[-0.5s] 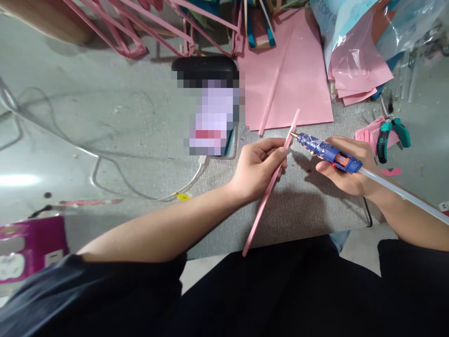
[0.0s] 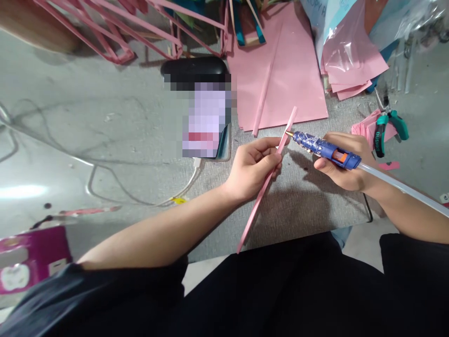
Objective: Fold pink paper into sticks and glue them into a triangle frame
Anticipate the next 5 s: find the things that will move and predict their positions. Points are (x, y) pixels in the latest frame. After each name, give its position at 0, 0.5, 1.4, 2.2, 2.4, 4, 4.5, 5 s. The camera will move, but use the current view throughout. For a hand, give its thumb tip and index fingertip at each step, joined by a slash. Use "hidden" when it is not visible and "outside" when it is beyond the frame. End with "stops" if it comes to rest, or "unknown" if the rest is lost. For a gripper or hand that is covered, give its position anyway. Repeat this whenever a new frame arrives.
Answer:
blue hot glue gun: (325, 150) (326, 152) (323, 157) (319, 164) (319, 166) (335, 147) (351, 122) (344, 119)
folded pink paper stick: (267, 180) (268, 177) (270, 170) (271, 167) (270, 167) (270, 158) (262, 150) (264, 153)
left hand: (287, 159)/(289, 148) (289, 155)/(288, 151) (295, 152)/(287, 155) (291, 150)/(282, 157) (290, 149)/(281, 155) (283, 141)/(280, 150) (272, 134)/(262, 143) (277, 136)/(264, 143)
right hand: (308, 164)/(334, 164) (311, 166)/(336, 164) (306, 172)/(339, 167) (303, 184)/(334, 172) (303, 185)/(333, 174) (322, 166)/(332, 164) (330, 139)/(346, 140) (322, 139)/(350, 130)

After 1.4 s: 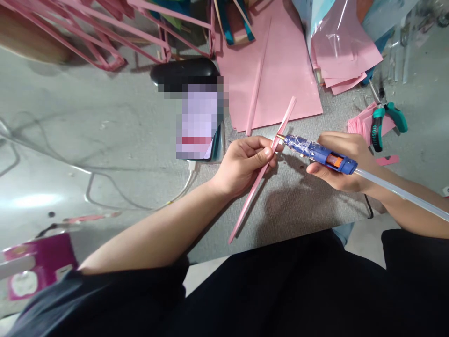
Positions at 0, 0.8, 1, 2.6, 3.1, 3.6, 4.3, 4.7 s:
blue hot glue gun: (318, 154) (314, 161) (314, 163) (330, 143) (345, 116) (340, 114) (339, 126) (337, 129)
folded pink paper stick: (262, 170) (263, 167) (262, 167) (261, 157) (253, 150) (256, 153) (248, 163) (222, 169)
left hand: (286, 151)/(280, 154) (281, 148)/(275, 156) (280, 147)/(274, 154) (272, 140)/(273, 149) (261, 132)/(255, 143) (266, 134)/(256, 142) (251, 164)/(265, 158) (247, 170)/(265, 170)
right hand: (298, 171)/(334, 163) (296, 182)/(329, 169) (296, 184)/(327, 171) (314, 164)/(327, 161) (322, 135)/(340, 135) (317, 136)/(345, 125) (325, 138)/(333, 117) (288, 162)/(287, 161)

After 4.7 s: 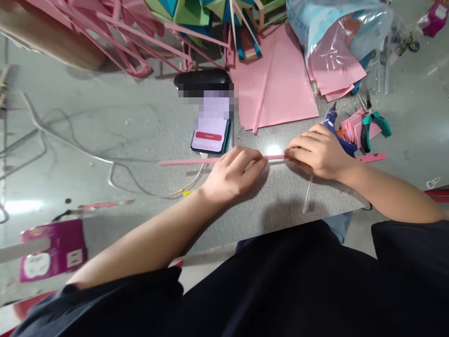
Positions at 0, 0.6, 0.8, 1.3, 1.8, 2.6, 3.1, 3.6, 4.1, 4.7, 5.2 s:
folded pink paper stick: (232, 160) (240, 164) (240, 163) (238, 165) (245, 169) (289, 176) (283, 172) (285, 175) (283, 176) (274, 189) (269, 188)
left hand: (253, 162)/(269, 162) (260, 163)/(267, 165) (258, 163)/(268, 166) (263, 165)/(276, 161) (258, 163)/(260, 169) (299, 168)/(293, 168) (297, 169)/(288, 168) (294, 174)/(291, 171) (293, 173)/(289, 173) (294, 166)/(286, 177) (296, 163)/(287, 172)
right hand: (289, 155)/(287, 156) (289, 152)/(290, 160) (291, 150)/(292, 161) (285, 158)/(281, 166) (304, 145)/(299, 141) (288, 160)/(300, 166) (297, 146)/(301, 152) (289, 149)/(301, 157) (292, 148)/(303, 157) (289, 159)/(291, 154) (284, 158)/(290, 156)

